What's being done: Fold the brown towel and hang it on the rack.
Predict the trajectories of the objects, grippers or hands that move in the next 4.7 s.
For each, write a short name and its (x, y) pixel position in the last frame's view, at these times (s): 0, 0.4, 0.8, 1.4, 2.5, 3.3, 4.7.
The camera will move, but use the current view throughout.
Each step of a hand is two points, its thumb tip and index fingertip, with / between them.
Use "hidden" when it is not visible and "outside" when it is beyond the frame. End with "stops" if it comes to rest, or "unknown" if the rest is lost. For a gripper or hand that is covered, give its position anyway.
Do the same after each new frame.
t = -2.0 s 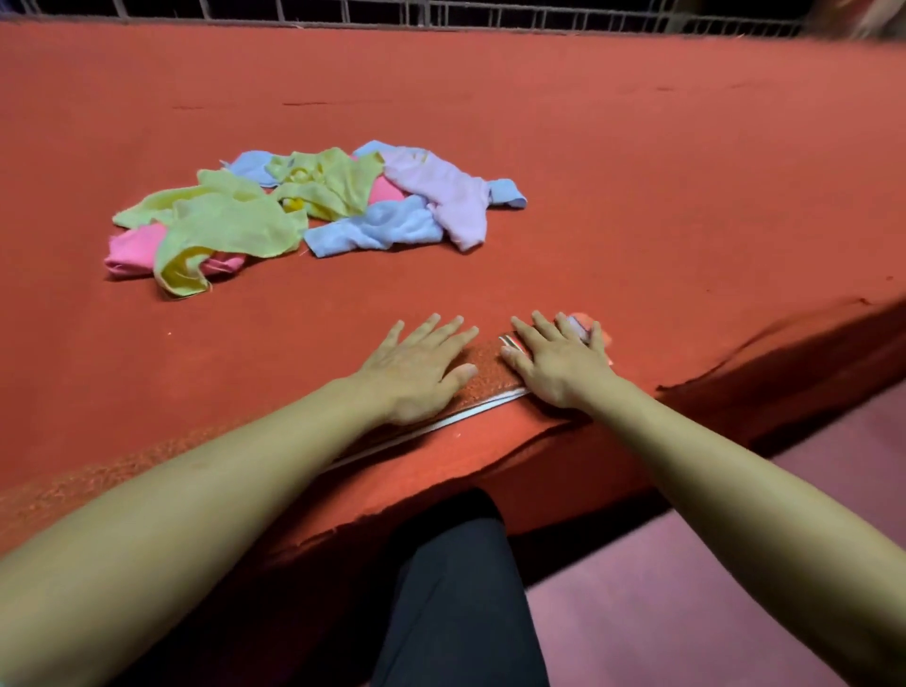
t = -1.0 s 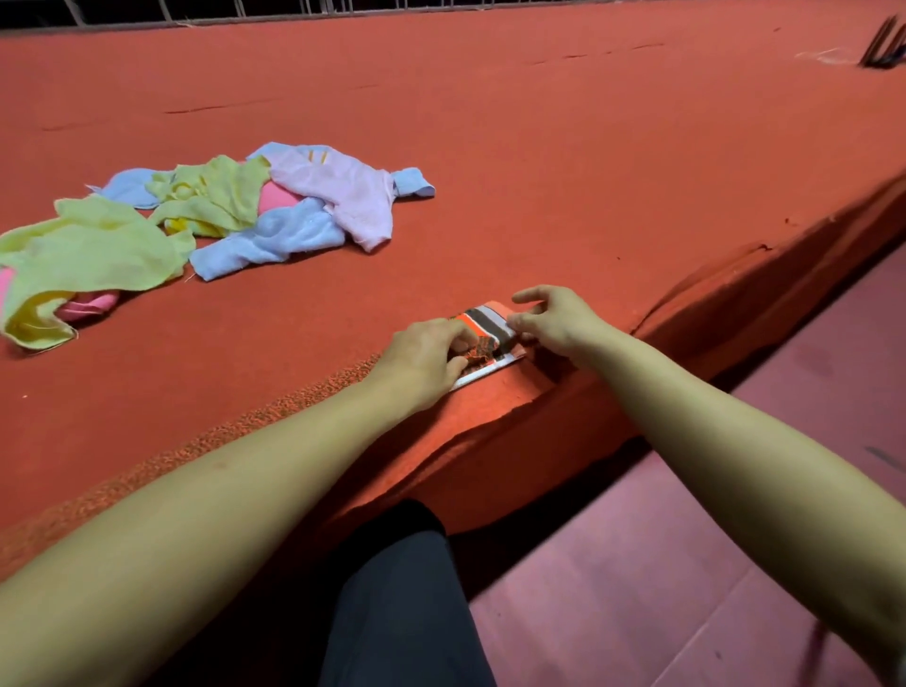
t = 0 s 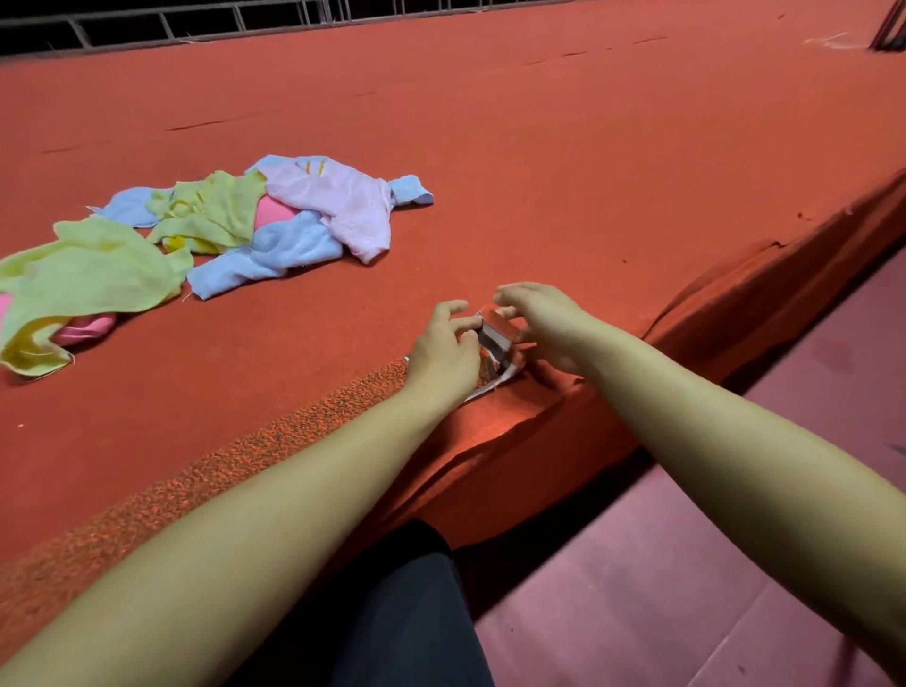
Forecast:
brown towel with white trim: (248, 460) (237, 461) (222, 471) (230, 489) outside (30, 593) hidden
left hand: (472, 336)/(470, 309) (475, 318)/(467, 307) (479, 338)/(433, 278) (161, 377)/(99, 333) outside outside unknown
right hand: (495, 302)/(488, 299) (507, 287)/(495, 287) (499, 293)/(477, 264) (162, 346)/(135, 300) outside (133, 464)/(96, 439) unknown

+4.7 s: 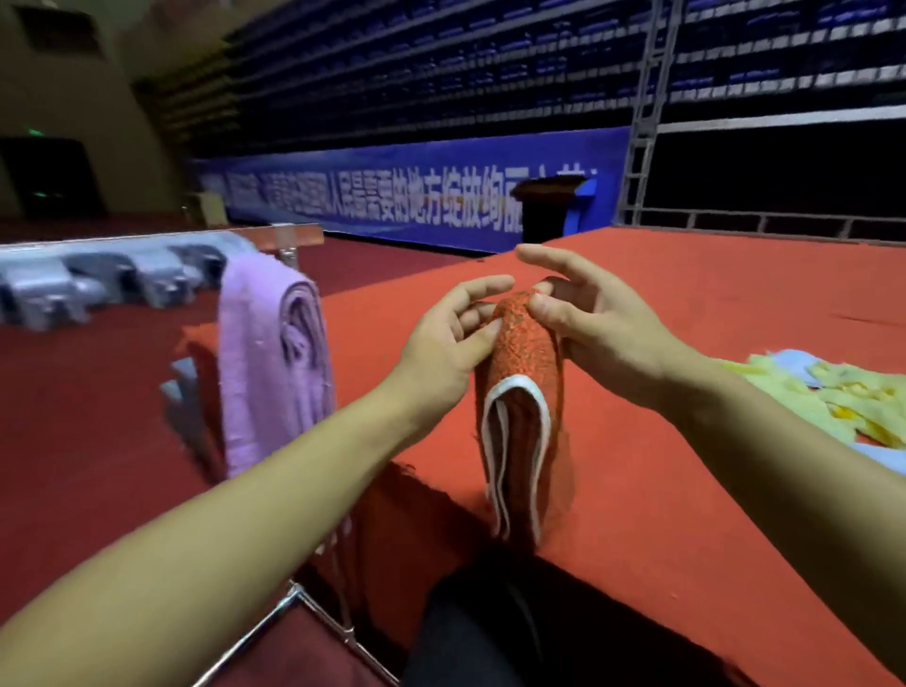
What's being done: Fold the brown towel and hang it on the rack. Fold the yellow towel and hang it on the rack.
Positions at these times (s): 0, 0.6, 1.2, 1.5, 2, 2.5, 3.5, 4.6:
brown towel with white trim: (518, 411) (132, 582) (211, 392) (202, 417) (207, 433) (275, 385) hidden hidden
yellow towel: (800, 397) (800, 397) (800, 397) (800, 397) (800, 397) (800, 397) (800, 397) (772, 417)
left hand: (506, 328)/(516, 290) (128, 428)/(140, 372) (143, 251)/(157, 211) (172, 274)/(154, 218) (158, 231)/(178, 198) (573, 321)/(591, 305) (681, 431)/(685, 415) (797, 460)/(793, 427)
right hand: (526, 304)/(512, 259) (174, 391)/(144, 346) (183, 245)/(165, 187) (196, 264)/(158, 198) (225, 260)/(204, 196) (621, 342)/(617, 314) (747, 417)/(744, 388) (810, 437)/(843, 403)

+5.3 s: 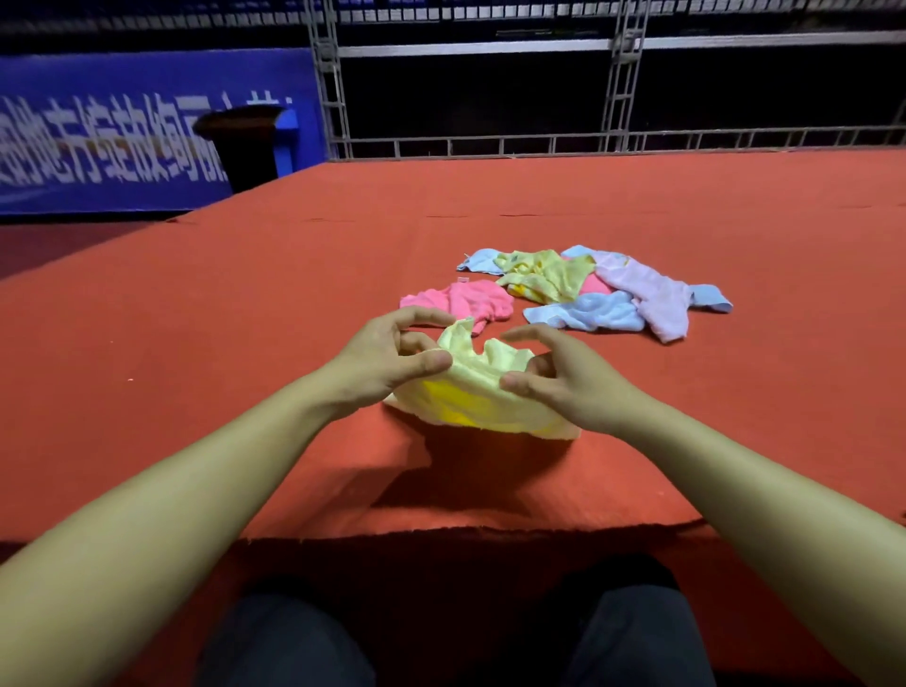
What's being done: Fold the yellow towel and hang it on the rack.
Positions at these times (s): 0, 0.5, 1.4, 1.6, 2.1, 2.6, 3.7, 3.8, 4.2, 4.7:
yellow towel: (478, 390) (488, 378) (498, 428) (503, 431) (468, 450) (461, 446) (439, 417) (420, 421) (420, 421) (395, 434)
left hand: (452, 361)/(455, 325) (437, 388)/(426, 348) (349, 360)/(363, 341) (354, 350)/(355, 341) (370, 340)/(358, 331) (350, 330)/(341, 313) (160, 496)/(210, 456) (164, 491)/(213, 449) (259, 369)/(264, 350) (258, 362)/(256, 345)
right hand: (498, 382)/(499, 341) (547, 346)/(548, 288) (638, 318)/(642, 288) (637, 338)/(639, 316) (541, 338)/(539, 320) (521, 344)/(525, 320) (396, 508)/(367, 474) (384, 504)/(363, 469) (326, 353)/(323, 339) (290, 344)/(303, 336)

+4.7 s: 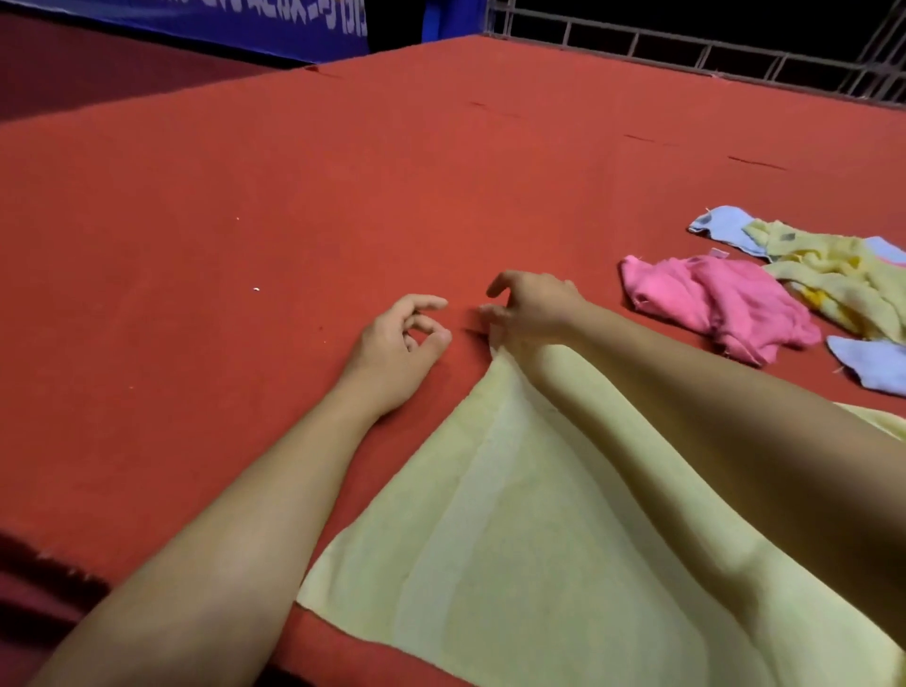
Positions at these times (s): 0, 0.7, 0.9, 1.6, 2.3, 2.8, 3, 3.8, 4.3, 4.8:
yellow towel: (644, 531) (637, 535) (696, 552) (696, 552) (709, 505) (799, 493) (840, 513) outside outside outside
left hand: (444, 331)/(447, 304) (441, 326)/(436, 299) (438, 325)/(438, 306) outside outside outside outside outside outside outside
right hand: (481, 305)/(493, 293) (499, 287)/(506, 258) (571, 305)/(575, 274) outside outside outside outside outside outside outside

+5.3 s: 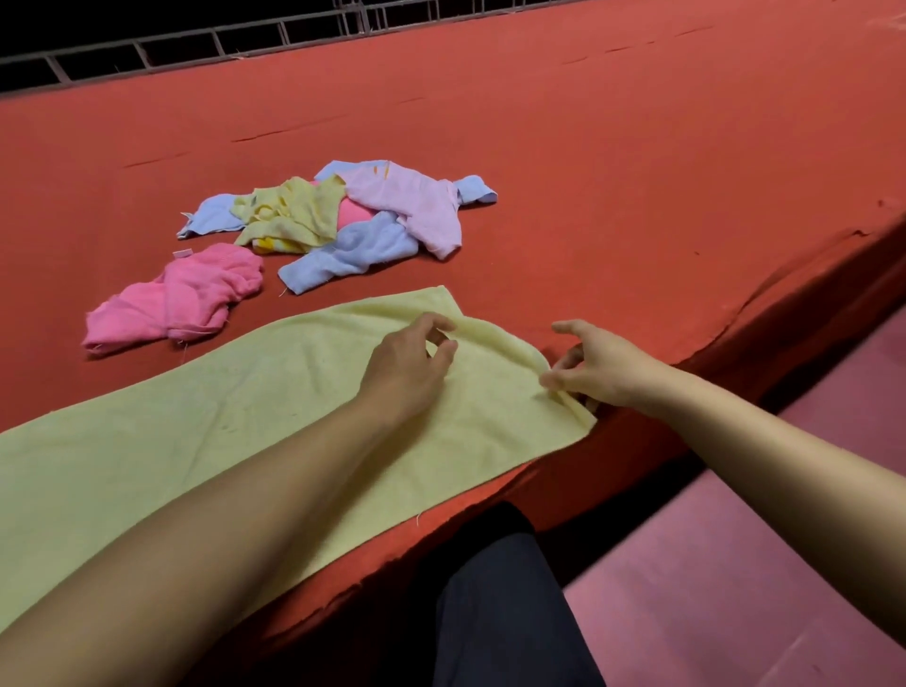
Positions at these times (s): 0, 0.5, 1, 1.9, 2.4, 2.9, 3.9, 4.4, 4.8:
yellow towel: (226, 453) (336, 458) (361, 426) (275, 464) (264, 481) (270, 469) (210, 508) (257, 493) (266, 495)
left hand: (451, 339)/(454, 330) (448, 302)/(444, 281) (434, 234)/(441, 237) (341, 343)/(350, 325) outside outside outside outside outside
right hand: (539, 383)/(551, 324) (551, 404)/(548, 336) (568, 348)/(570, 290) (442, 348)/(431, 315) (112, 455)/(98, 447) (132, 389)/(124, 365) (94, 607)/(16, 572) (134, 639)/(51, 610) outside/(40, 630)

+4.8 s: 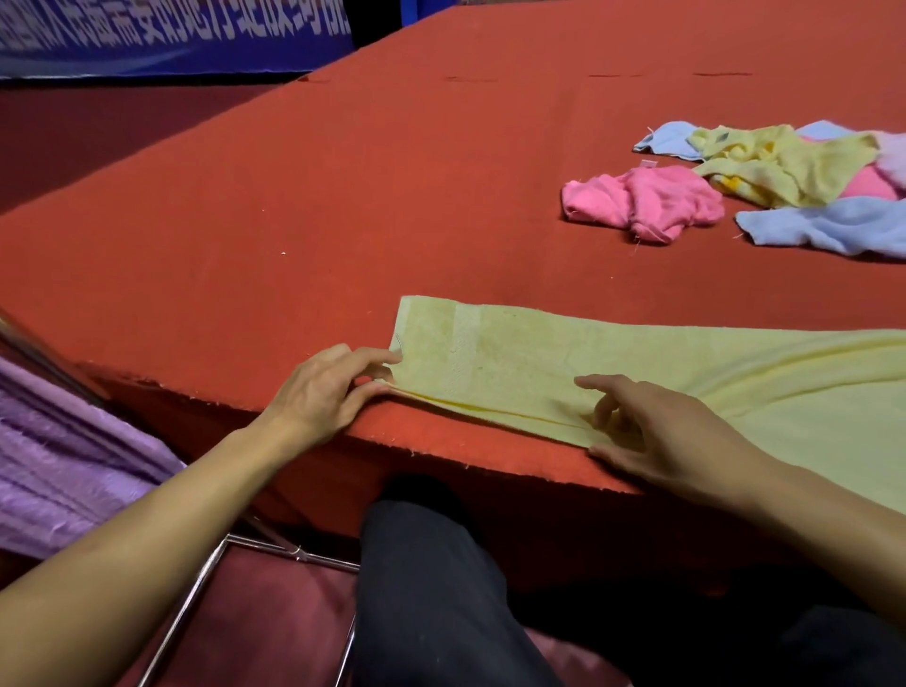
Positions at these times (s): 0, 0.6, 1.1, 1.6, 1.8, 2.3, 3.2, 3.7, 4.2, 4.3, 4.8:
yellow towel: (757, 404) (736, 409) (736, 409) (730, 416) (750, 415) (783, 398) (812, 397) (826, 471) (863, 457) (864, 456) (876, 451)
left hand: (386, 384)/(397, 355) (471, 321)/(478, 301) outside outside outside outside outside outside outside outside outside
right hand: (588, 452)/(571, 380) (686, 416)/(676, 359) outside outside outside outside outside outside outside outside outside

